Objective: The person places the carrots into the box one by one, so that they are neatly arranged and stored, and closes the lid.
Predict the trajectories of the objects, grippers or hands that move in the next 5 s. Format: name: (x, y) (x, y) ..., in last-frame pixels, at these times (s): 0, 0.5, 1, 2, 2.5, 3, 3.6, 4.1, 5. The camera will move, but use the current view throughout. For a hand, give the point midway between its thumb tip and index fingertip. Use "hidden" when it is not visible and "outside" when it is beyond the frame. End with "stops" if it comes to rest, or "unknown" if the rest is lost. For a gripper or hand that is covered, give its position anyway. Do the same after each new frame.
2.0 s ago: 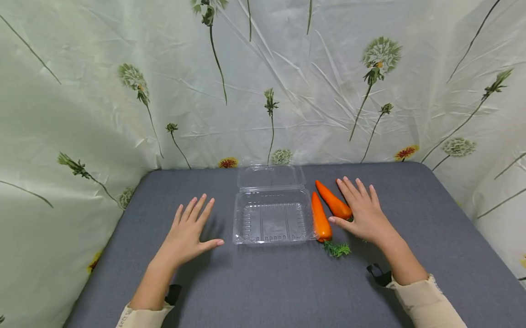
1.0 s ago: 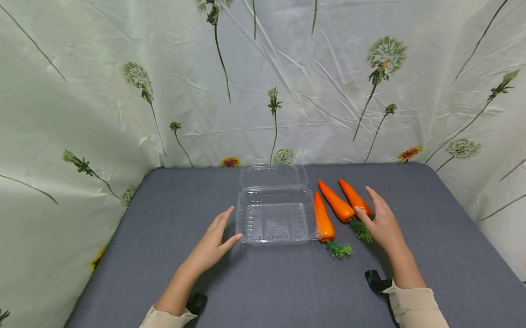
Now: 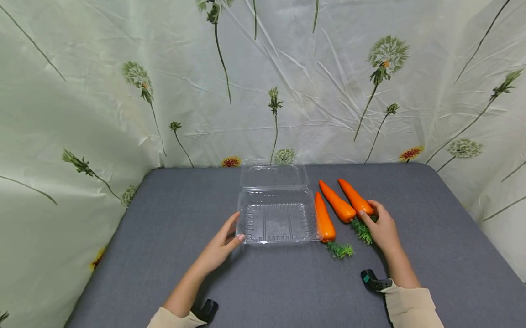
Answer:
orange carrot with green leaves: (356, 198) (356, 197) (362, 192) (362, 185) (341, 185) (315, 187) (291, 194) (280, 198) (272, 204)
right hand: (365, 206) (366, 207) (372, 202) (377, 193) (357, 191) (333, 193) (308, 197) (296, 198) (285, 202)

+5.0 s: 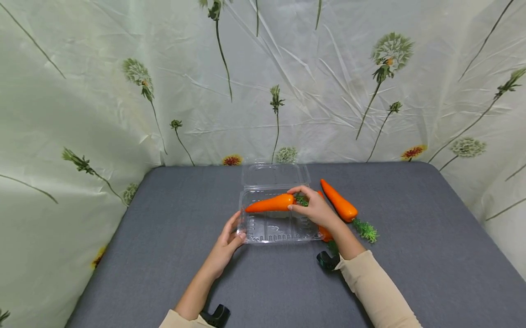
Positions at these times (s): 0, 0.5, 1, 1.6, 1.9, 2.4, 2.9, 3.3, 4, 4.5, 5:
right hand: (286, 201) (287, 203) (289, 203) (289, 205) (289, 204) (293, 195) (304, 189) (320, 190) (343, 197) (350, 201) (349, 205)

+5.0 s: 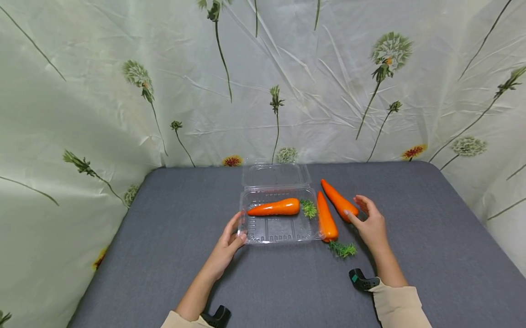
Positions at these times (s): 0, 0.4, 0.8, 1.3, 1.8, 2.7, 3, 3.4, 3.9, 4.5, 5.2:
orange carrot with green leaves: (340, 202) (341, 201) (342, 200) (343, 200) (346, 196) (346, 191) (341, 190) (332, 189) (315, 189) (294, 195) (278, 203)
right hand: (350, 205) (346, 207) (346, 209) (346, 209) (351, 207) (357, 201) (352, 198) (345, 196) (331, 194) (311, 195) (296, 199)

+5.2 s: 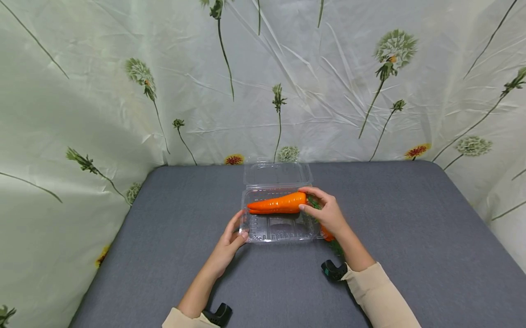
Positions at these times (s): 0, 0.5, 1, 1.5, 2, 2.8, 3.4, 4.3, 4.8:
orange carrot with green leaves: (281, 203) (278, 209) (277, 212) (277, 214) stops
right hand: (298, 198) (293, 204) (290, 205) (289, 208) (289, 210) (292, 215) (290, 214) (314, 195) (330, 203)

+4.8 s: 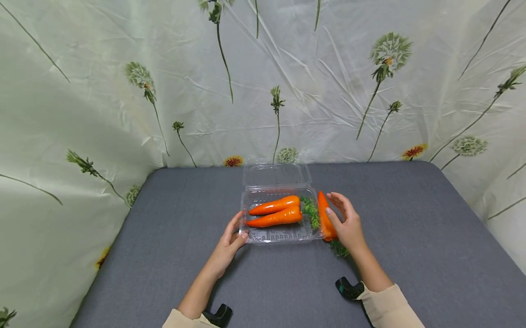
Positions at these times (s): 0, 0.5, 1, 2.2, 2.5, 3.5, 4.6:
orange carrot with green leaves: (326, 220) (326, 220) (326, 220) (330, 214) (330, 214) (333, 216) (334, 194)
right hand: (328, 203) (336, 214) (333, 225) (333, 227) (333, 227) (331, 226) (340, 206)

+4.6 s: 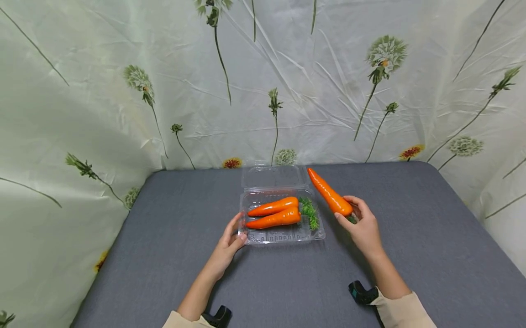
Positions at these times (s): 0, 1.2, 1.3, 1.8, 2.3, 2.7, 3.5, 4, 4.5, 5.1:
orange carrot with green leaves: (332, 195) (279, 192) (274, 194) (273, 200) (278, 203) (271, 200) (289, 207) (288, 217) (284, 226) (283, 231)
right hand: (338, 207) (291, 206) (286, 208) (284, 213) (290, 215) (282, 212) (301, 217) (301, 222) (299, 225) (295, 229)

